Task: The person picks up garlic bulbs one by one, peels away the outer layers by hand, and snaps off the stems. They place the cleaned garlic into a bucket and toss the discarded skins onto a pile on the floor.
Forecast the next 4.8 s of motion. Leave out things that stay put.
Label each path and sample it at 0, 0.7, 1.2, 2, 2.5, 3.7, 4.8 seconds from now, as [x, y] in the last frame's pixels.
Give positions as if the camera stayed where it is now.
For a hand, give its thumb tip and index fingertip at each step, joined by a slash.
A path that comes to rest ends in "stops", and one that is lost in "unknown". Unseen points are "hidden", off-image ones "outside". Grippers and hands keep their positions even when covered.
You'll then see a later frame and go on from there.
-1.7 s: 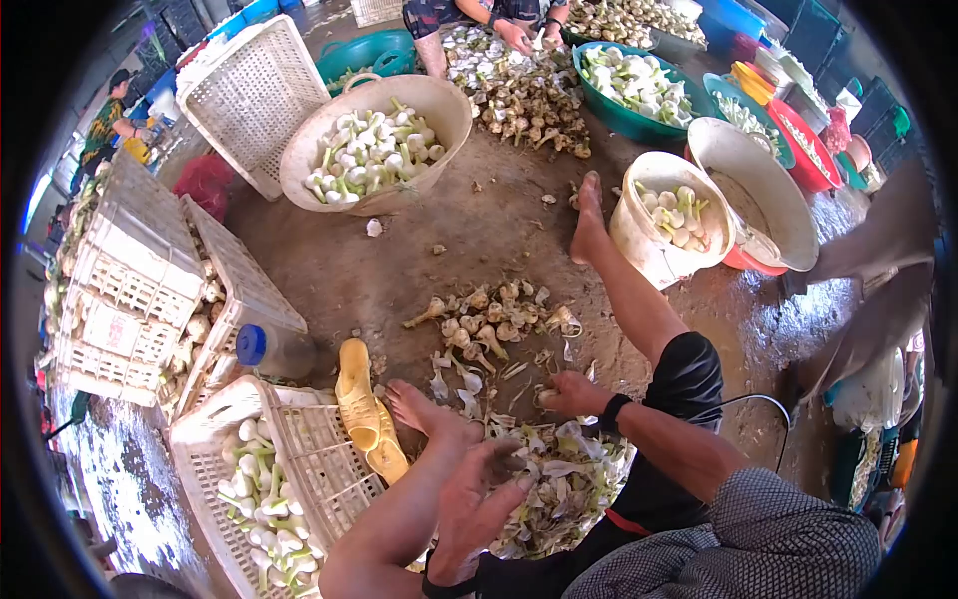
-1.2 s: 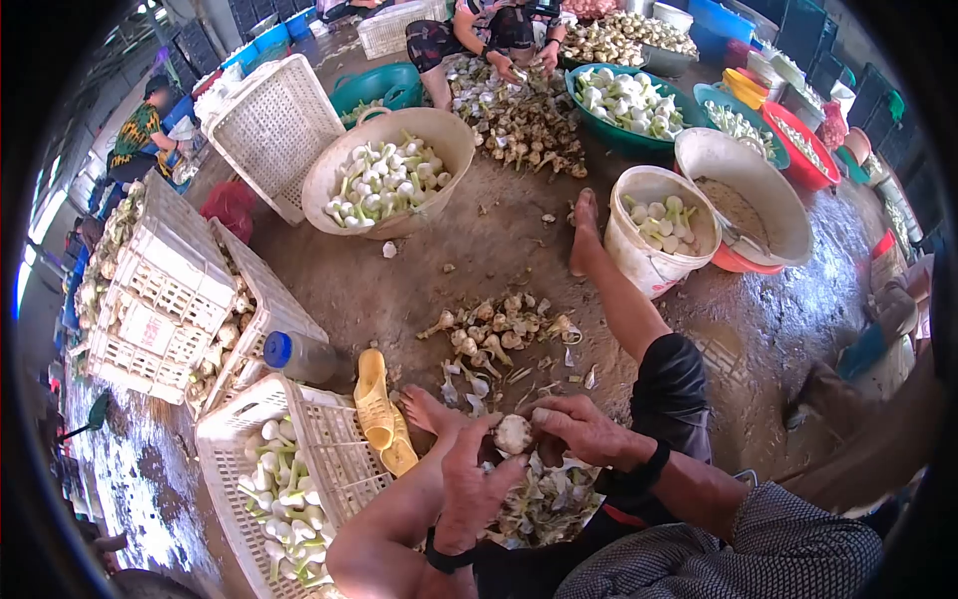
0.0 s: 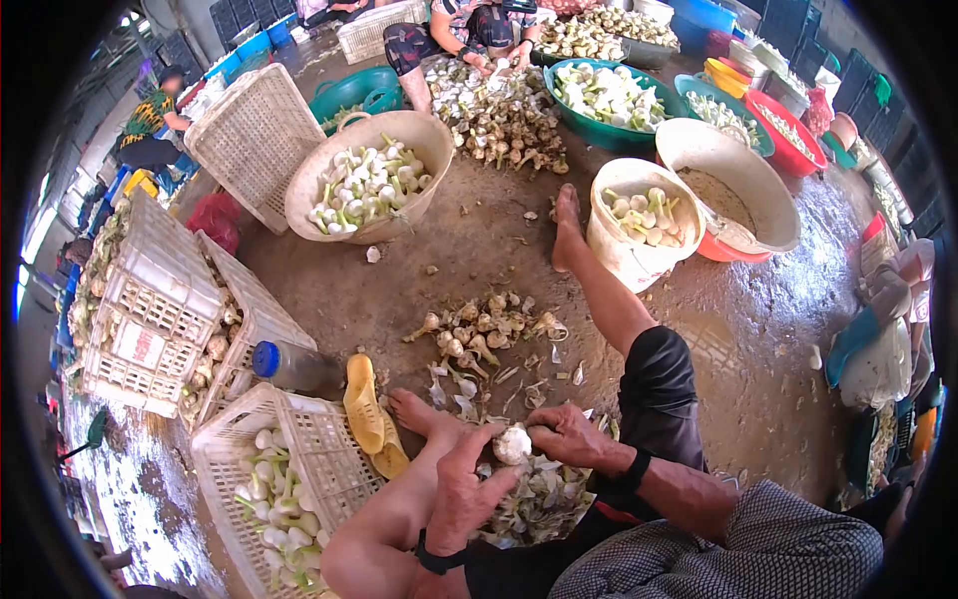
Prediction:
garlic bulb with long green stem: [513, 445] [480, 453] [485, 455] [499, 452] [505, 439] [434, 440] [524, 447]
left hand: [517, 471]/[501, 430] [479, 470]/[481, 425] [478, 473]/[489, 424] [502, 458]/[507, 425] [508, 454]/[500, 435] [404, 428]/[422, 417] [528, 467]/[527, 439]
right hand: [533, 436]/[530, 439] [537, 449]/[531, 456] [540, 457]/[535, 472] [525, 470]/[528, 482] [515, 456]/[528, 462] [495, 513]/[507, 512] [533, 445]/[514, 463]

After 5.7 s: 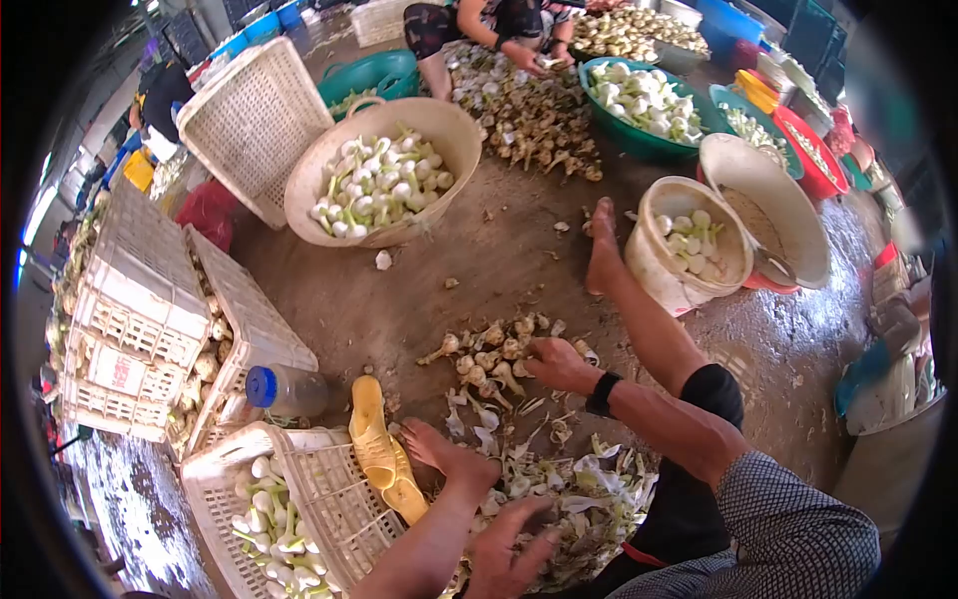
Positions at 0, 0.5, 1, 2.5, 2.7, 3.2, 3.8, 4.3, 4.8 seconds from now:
garlic bulb with short stem: hidden hidden hidden [546, 527] [548, 529] [548, 529] [531, 535] [523, 536] [557, 538]
left hand: [554, 534]/[547, 506] [553, 527]/[545, 501] [572, 538]/[563, 507] [571, 538]/[543, 512] [576, 539]/[548, 516] [568, 539]/[545, 515] [564, 555]/[537, 515] [546, 568]/[526, 511] [552, 567]/[558, 526]
right hand: [527, 364]/[532, 358] [484, 404]/[484, 394] [516, 450]/[520, 438] [570, 529]/[563, 524] [570, 526]/[562, 521] [575, 533]/[565, 526] [578, 531]/[577, 524] [594, 535]/[580, 521] [587, 529]/[572, 529]

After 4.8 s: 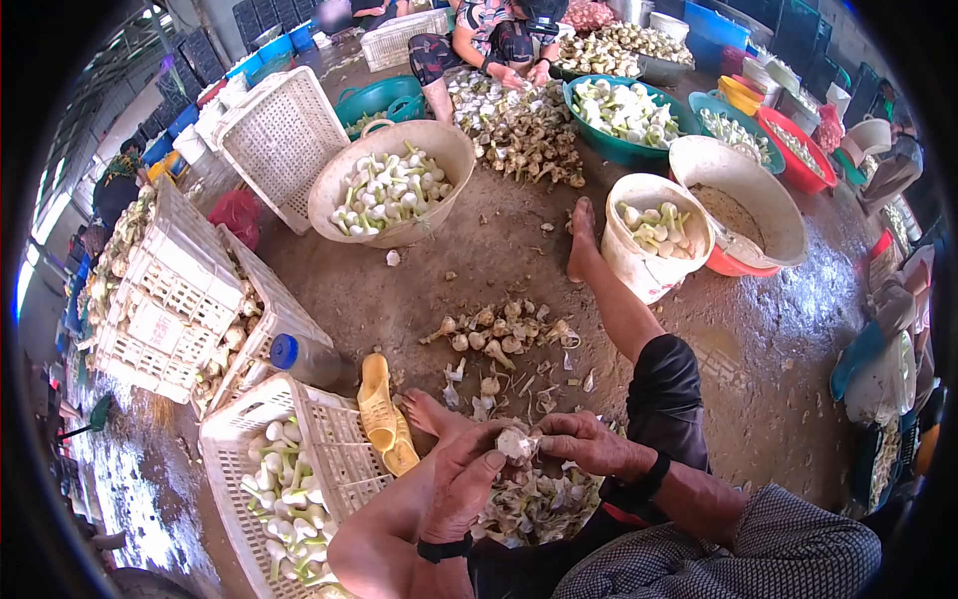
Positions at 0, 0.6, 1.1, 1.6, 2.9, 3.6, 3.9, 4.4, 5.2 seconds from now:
garlic bulb with short stem: [513, 443] [515, 436] [521, 439] [479, 431] [522, 455] [511, 441] stops
left hand: [503, 457]/[512, 427] [517, 457]/[503, 425] [527, 453]/[511, 428] [467, 437]/[474, 412] [506, 456]/[518, 434] [526, 454]/[513, 422] [511, 447]/[504, 419] [516, 451]/[510, 424] [507, 442]/[510, 419]
right hand: [542, 441]/[533, 448] [535, 442]/[534, 442] [541, 438]/[536, 437] [552, 470]/[558, 466] [543, 447]/[539, 446] [539, 448]/[539, 450] [530, 442]/[529, 452] [536, 453]/[537, 465] [530, 466]/[526, 452]

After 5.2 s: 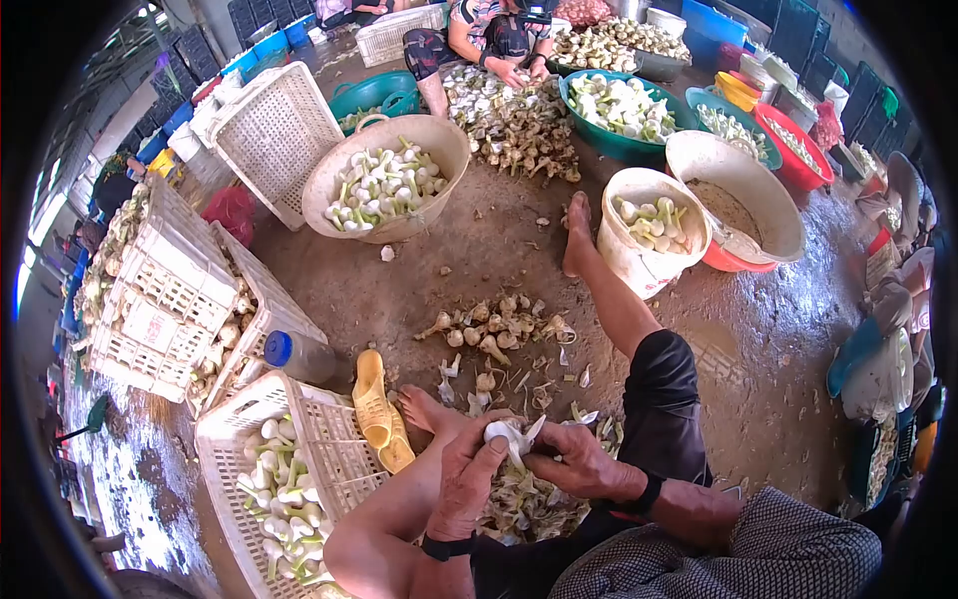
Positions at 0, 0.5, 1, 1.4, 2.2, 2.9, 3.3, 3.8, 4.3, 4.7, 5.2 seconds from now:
garlic bulb with short stem: [501, 436] [512, 425] [518, 420] [516, 412] [507, 423] [511, 423] [515, 430] [519, 433] [525, 433] [578, 376] [674, 221]
left hand: [503, 439]/[506, 416] [504, 433]/[501, 411] [527, 448]/[509, 422] [506, 440]/[501, 427] [513, 444]/[510, 437] [508, 446]/[507, 437] [518, 450]/[514, 442] [517, 455]/[512, 451] [520, 460]/[518, 454] [552, 504]/[554, 492] [542, 492]/[538, 471]
right hand: [526, 464]/[521, 450] [528, 448]/[526, 459] [530, 439]/[536, 435] [528, 449]/[526, 444] [525, 446]/[532, 438] [547, 425]/[543, 407] [528, 434]/[528, 417] [540, 397]/[545, 414] [545, 397]/[538, 401] [593, 352]/[583, 361] [694, 222]/[674, 229]

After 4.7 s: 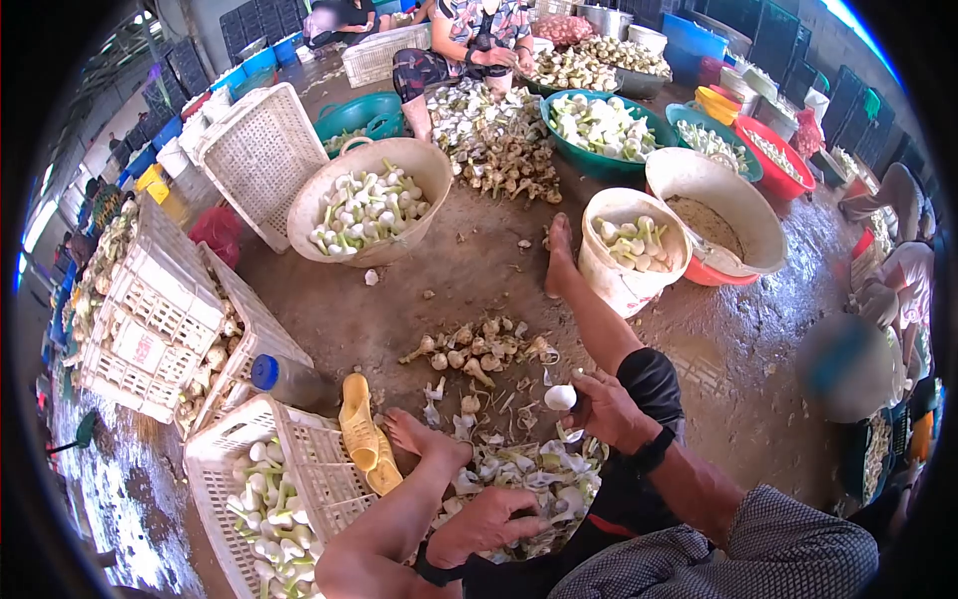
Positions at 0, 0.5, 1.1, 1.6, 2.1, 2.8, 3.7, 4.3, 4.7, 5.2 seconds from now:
garlic bulb with short stem: [560, 397] [652, 242] hidden hidden hidden hidden hidden hidden hidden hidden
garlic bulb with thick green stem: [473, 367] [473, 367] [473, 367] [474, 372] [471, 446] [492, 462] [504, 467] [458, 454] [469, 462] [483, 467]
left hand: [539, 522]/[540, 510] [529, 511]/[525, 491] [528, 498]/[524, 475] [512, 487]/[508, 461] [486, 459]/[465, 430] [497, 478]/[484, 451] [505, 482]/[502, 456] [465, 468]/[454, 431] [477, 480]/[473, 440] [490, 478]/[482, 442]
right hand: [574, 373]/[565, 382] [672, 241]/[652, 249] [498, 372]/[506, 377] [487, 384]/[496, 389] [500, 461]/[493, 445] [511, 462]/[512, 468] [521, 471]/[509, 468] [522, 463]/[513, 467] [516, 482]/[511, 470] [521, 489]/[520, 480]

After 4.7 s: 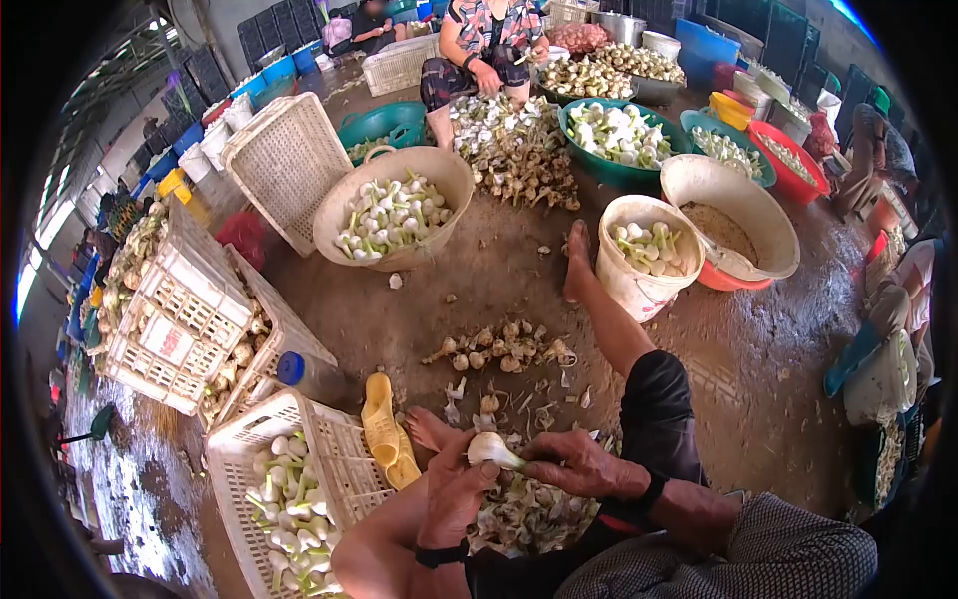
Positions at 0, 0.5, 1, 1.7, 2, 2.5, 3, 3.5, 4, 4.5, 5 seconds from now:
garlic bulb with thick green stem: [486, 449] [500, 454] [501, 456] [501, 453] [508, 461] [523, 460] [522, 461] [501, 452] stops
left hand: [494, 465]/[491, 429] [506, 465]/[499, 432] [505, 470]/[508, 438] [496, 464]/[507, 439] [496, 463]/[511, 447] [523, 474]/[527, 452] [516, 464]/[526, 435] [490, 456]/[501, 427] [495, 460]/[507, 429] [495, 457]/[508, 429] [501, 454]/[509, 432]
right hand: [531, 469]/[526, 459] [535, 477]/[535, 468] [539, 476]/[536, 475] [544, 470]/[541, 483] [530, 457]/[532, 449] [538, 434]/[546, 434] [551, 421]/[553, 423] [537, 465]/[541, 462] [532, 473]/[535, 491] [531, 472]/[529, 486] [532, 469]/[529, 483]

